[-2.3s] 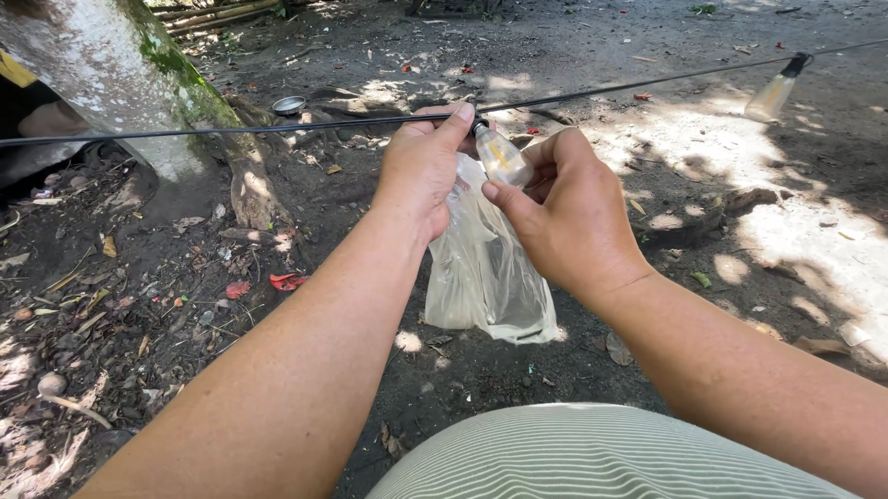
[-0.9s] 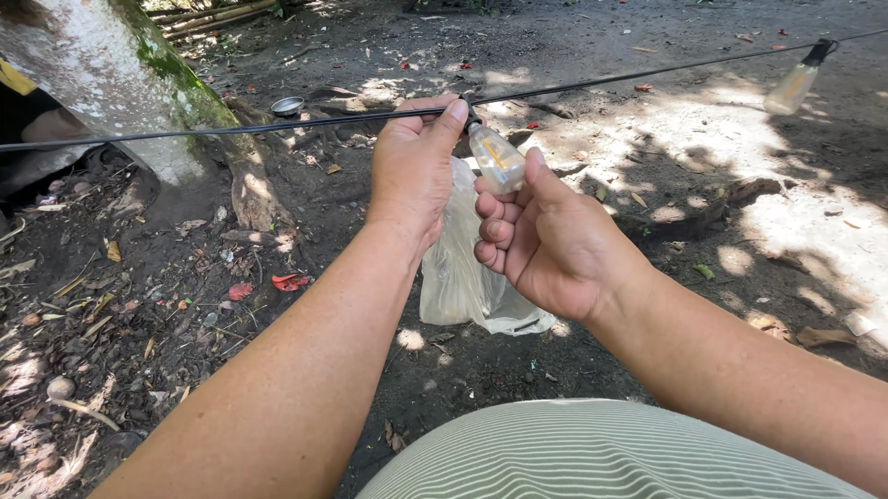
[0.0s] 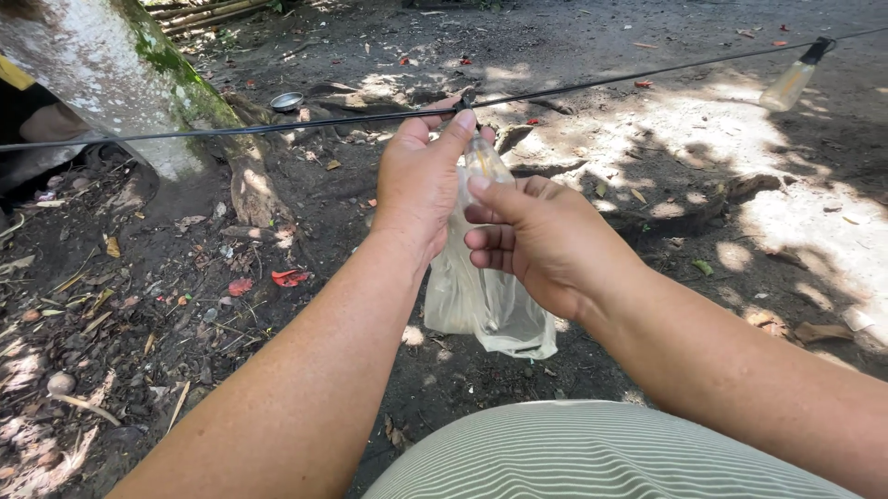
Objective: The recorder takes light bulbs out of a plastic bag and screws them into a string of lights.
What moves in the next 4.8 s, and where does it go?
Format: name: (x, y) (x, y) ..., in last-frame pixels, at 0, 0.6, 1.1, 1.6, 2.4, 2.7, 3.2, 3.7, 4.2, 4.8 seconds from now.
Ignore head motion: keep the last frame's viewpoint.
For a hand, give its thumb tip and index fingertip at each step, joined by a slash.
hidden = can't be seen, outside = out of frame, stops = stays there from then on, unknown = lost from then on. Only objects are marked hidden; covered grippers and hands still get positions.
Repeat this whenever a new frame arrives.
translucent plastic bag: (479, 288) (475, 308) (463, 301) (474, 296) (473, 299) (462, 304) (464, 298) (446, 282) (470, 283) (454, 283)
clear filament light bulb: (487, 165) (493, 162) (490, 159) (482, 159) (478, 157) (479, 160) (476, 166) (473, 158) (475, 150) (465, 161)
black string-light cable with sockets: (463, 105) (466, 101) (467, 104) (461, 108) (454, 113) (458, 116) (456, 118) (459, 107) (457, 97) (445, 109)
left hand: (467, 113)/(466, 114) (475, 109)/(469, 97) (467, 110)/(468, 111) (461, 112)/(469, 117) (455, 116)/(458, 123) (457, 120)/(464, 130) (461, 122)/(468, 134) (471, 100)/(475, 123) (476, 95)/(472, 127) (460, 98)/(469, 153)
right hand: (501, 158)/(481, 196) (514, 163)/(480, 201) (516, 150)/(464, 217) (494, 164)/(490, 195) (482, 173)/(484, 197) (509, 156)/(480, 203) (460, 180)/(484, 205) (460, 180)/(480, 208) (463, 165)/(475, 195) (473, 148)/(463, 187)

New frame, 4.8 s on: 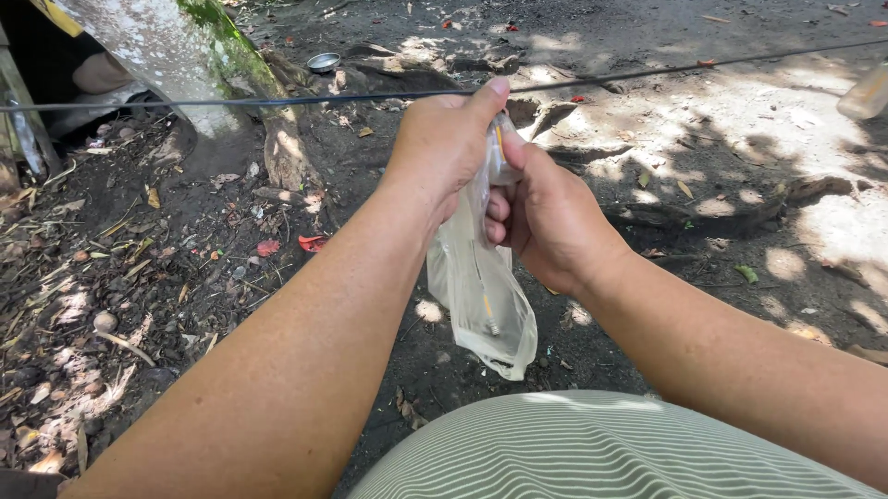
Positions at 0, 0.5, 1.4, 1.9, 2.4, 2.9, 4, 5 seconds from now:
translucent plastic bag: (477, 281) (465, 277) (420, 358) outside outside outside outside outside
clear filament light bulb: (502, 150) (497, 130) (481, 104) hidden hidden hidden hidden hidden
left hand: (503, 79)/(507, 141) (499, 76)/(506, 119) (358, 216)/(381, 253) (363, 485)/outside outside outside outside outside
right hand: (513, 137)/(497, 180) (499, 143)/(480, 173) (373, 323)/(366, 342) outside outside outside outside outside

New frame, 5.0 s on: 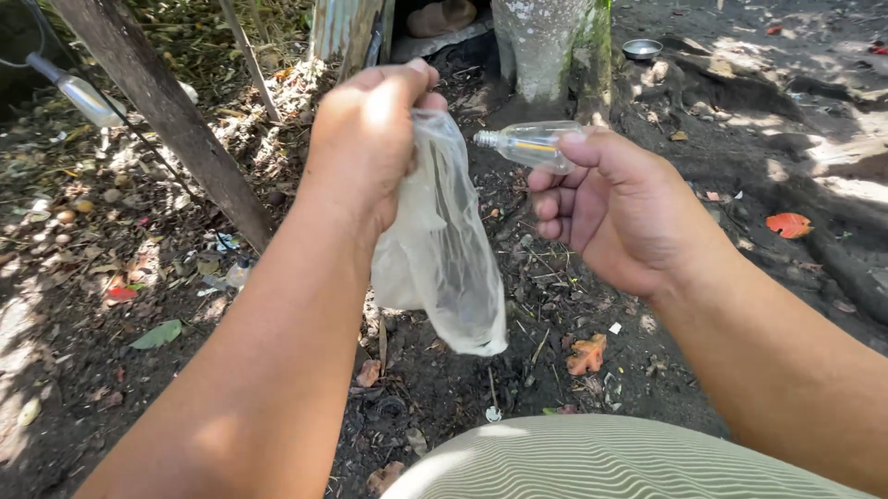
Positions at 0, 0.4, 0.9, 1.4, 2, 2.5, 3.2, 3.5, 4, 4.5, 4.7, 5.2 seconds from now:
translucent plastic bag: (438, 238) (480, 245) (599, 248) (761, 251) (613, 229) (503, 220) (445, 205) (465, 192) (401, 162) (389, 164) (373, 167) (384, 196)
clear filament light bulb: (534, 144) (551, 93) outside outside (810, 10) (603, 64) (601, 48) (477, 84) (446, 105) (437, 104) (429, 103) (427, 115)
black string-light cable with sockets: hidden hidden hidden outside (633, 88) (421, 34) (427, 33) (423, 18) (415, 25) (460, 20) (464, 28) (465, 43)
left hand: (417, 67)/(436, 81) (442, 85)/(458, 98) (641, 104)/(651, 121) (817, 90)/(818, 78) (614, 54)/(640, 85) (400, 17)/(424, 42) (408, 15)/(425, 30) (402, 8)/(429, 9) (398, 8)/(414, 20) (432, 14)/(450, 20) (429, 37)/(455, 18) (432, 67)/(456, 33)
right hand: (573, 140)/(557, 152) (577, 109)/(592, 45) outside outside (853, 44)/(868, 90) (612, 50)/(636, 57) (608, 47)/(640, 38) (481, 112)/(506, 39) (438, 147)/(461, 113) (410, 133)/(433, 121) (406, 120)/(433, 120) (398, 129)/(441, 138)

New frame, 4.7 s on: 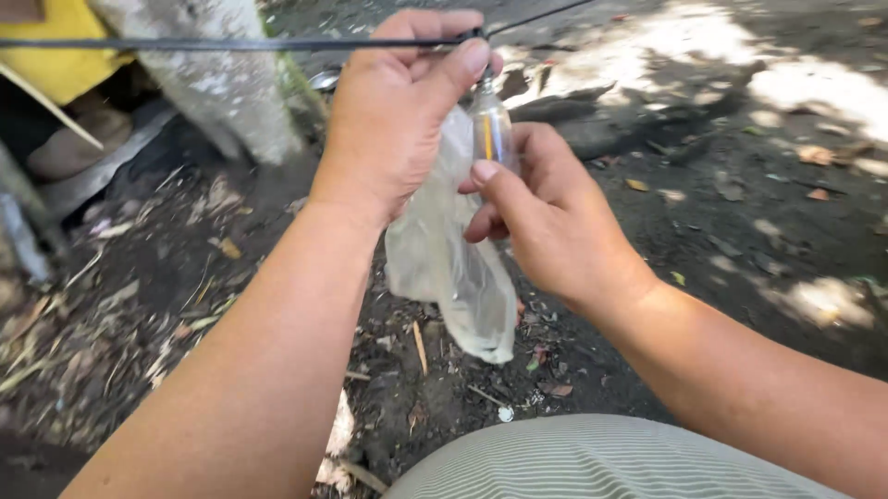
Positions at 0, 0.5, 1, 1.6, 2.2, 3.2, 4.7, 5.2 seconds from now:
translucent plastic bag: (451, 249) (478, 271) (446, 281) (442, 284) (448, 295) (444, 274) (420, 267) (437, 277)
clear filament light bulb: (491, 132) (505, 146) (481, 147) (469, 152) (476, 155) (479, 134) (488, 113) (483, 117)
black string-light cable with sockets: (475, 37) (478, 54) (460, 64) (451, 66) (455, 62) (465, 43) (476, 19) (479, 23)
left hand: (480, 54)/(479, 25) (494, 86)/(479, 44) (481, 89)/(465, 48) (467, 96)/(451, 53) (471, 92)/(459, 50) (461, 57)/(464, 33) (474, 86)/(467, 61) (487, 44)/(481, 76)
right hand: (486, 162)/(486, 153) (483, 178)/(527, 157) (510, 154)/(488, 169) (514, 137)/(475, 176) (504, 133)/(449, 175) (532, 122)/(469, 188) (484, 132)/(484, 152) (482, 139)/(473, 155)

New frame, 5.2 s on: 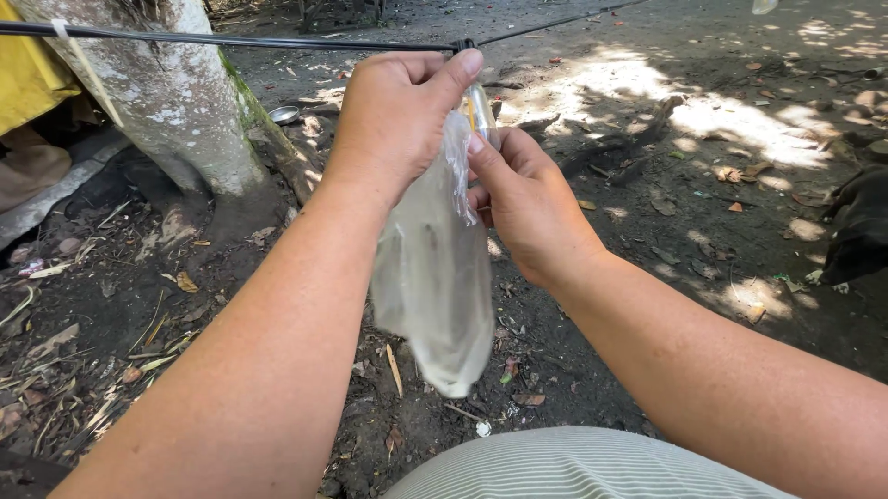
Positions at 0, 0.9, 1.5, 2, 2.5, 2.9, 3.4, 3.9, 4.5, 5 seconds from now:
translucent plastic bag: (437, 263) (441, 259) (439, 277) (451, 251) (511, 336) (613, 344) (648, 305) (725, 207) (735, 139) (731, 58)
clear filament light bulb: (477, 118) (475, 118) (492, 131) (499, 95) (764, 13) stops
clear filament light bulb: hidden hidden hidden hidden hidden hidden hidden hidden (768, 127) (794, 60)
black string-light cable with sockets: (462, 47) (457, 51) (466, 57) (467, 20) hidden hidden hidden outside stops
left hand: (477, 60)/(469, 88) (480, 62)/(464, 90) (485, 61)/(474, 97) (500, 40)/(476, 100) (556, 179)/(532, 204) (638, 224)/(626, 240) (645, 180)/(648, 199) (693, 88)/(704, 101) (716, 43)/(721, 56) outside
right hand: (474, 138)/(463, 155) (490, 123)/(452, 148) (514, 116)/(457, 149) (536, 88)/(490, 134) (530, 267)/(520, 293) (547, 415)/(532, 386) (599, 355)/(615, 351) (732, 201)/(721, 216) (793, 115)/(766, 122) (819, 46)/(786, 64)

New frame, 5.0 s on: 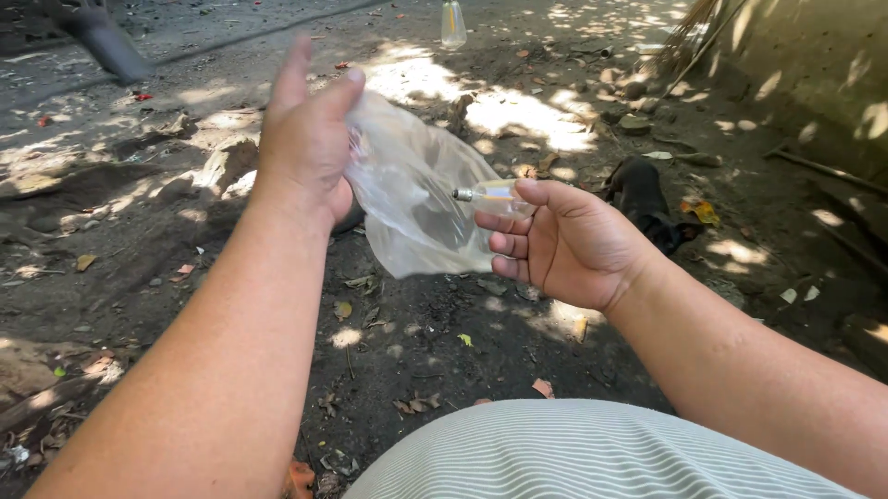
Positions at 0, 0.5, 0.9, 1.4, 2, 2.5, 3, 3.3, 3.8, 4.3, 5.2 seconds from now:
translucent plastic bag: (419, 191) (388, 154) (365, 267) (373, 268) (346, 299) (340, 324) (344, 357) (329, 325) (333, 351) (320, 343) (331, 385)
clear filament light bulb: (499, 198) (453, 145) (397, 226) (365, 161) (325, 230) (334, 248) (353, 261) (332, 262) (331, 277) (331, 279) (321, 259)
black string-light cable with sockets: (208, 50) (246, 92) (205, 257) (198, 247) (253, 195) (272, 186) (278, 202) (260, 197) (267, 209) (269, 209) (260, 191)
left hand: (353, 76)/(321, 46) (249, 68)/(257, 66) (150, 281)/(237, 239) (180, 229)/(237, 218) (224, 190)/(252, 177) (250, 203)/(258, 175) (289, 222)/(288, 191) (272, 215)/(266, 188) (273, 230)/(273, 204) (270, 226)/(273, 202) (253, 213)/(303, 229)
right hand: (523, 182)/(493, 198) (471, 133)/(443, 147) (404, 184)/(399, 214) (386, 171)/(368, 129) (337, 280)/(362, 199) (323, 277)/(368, 247) (394, 214)/(368, 303) (364, 247)/(367, 281) (348, 260)/(348, 301) (342, 250)/(315, 332) (301, 297)/(351, 287)

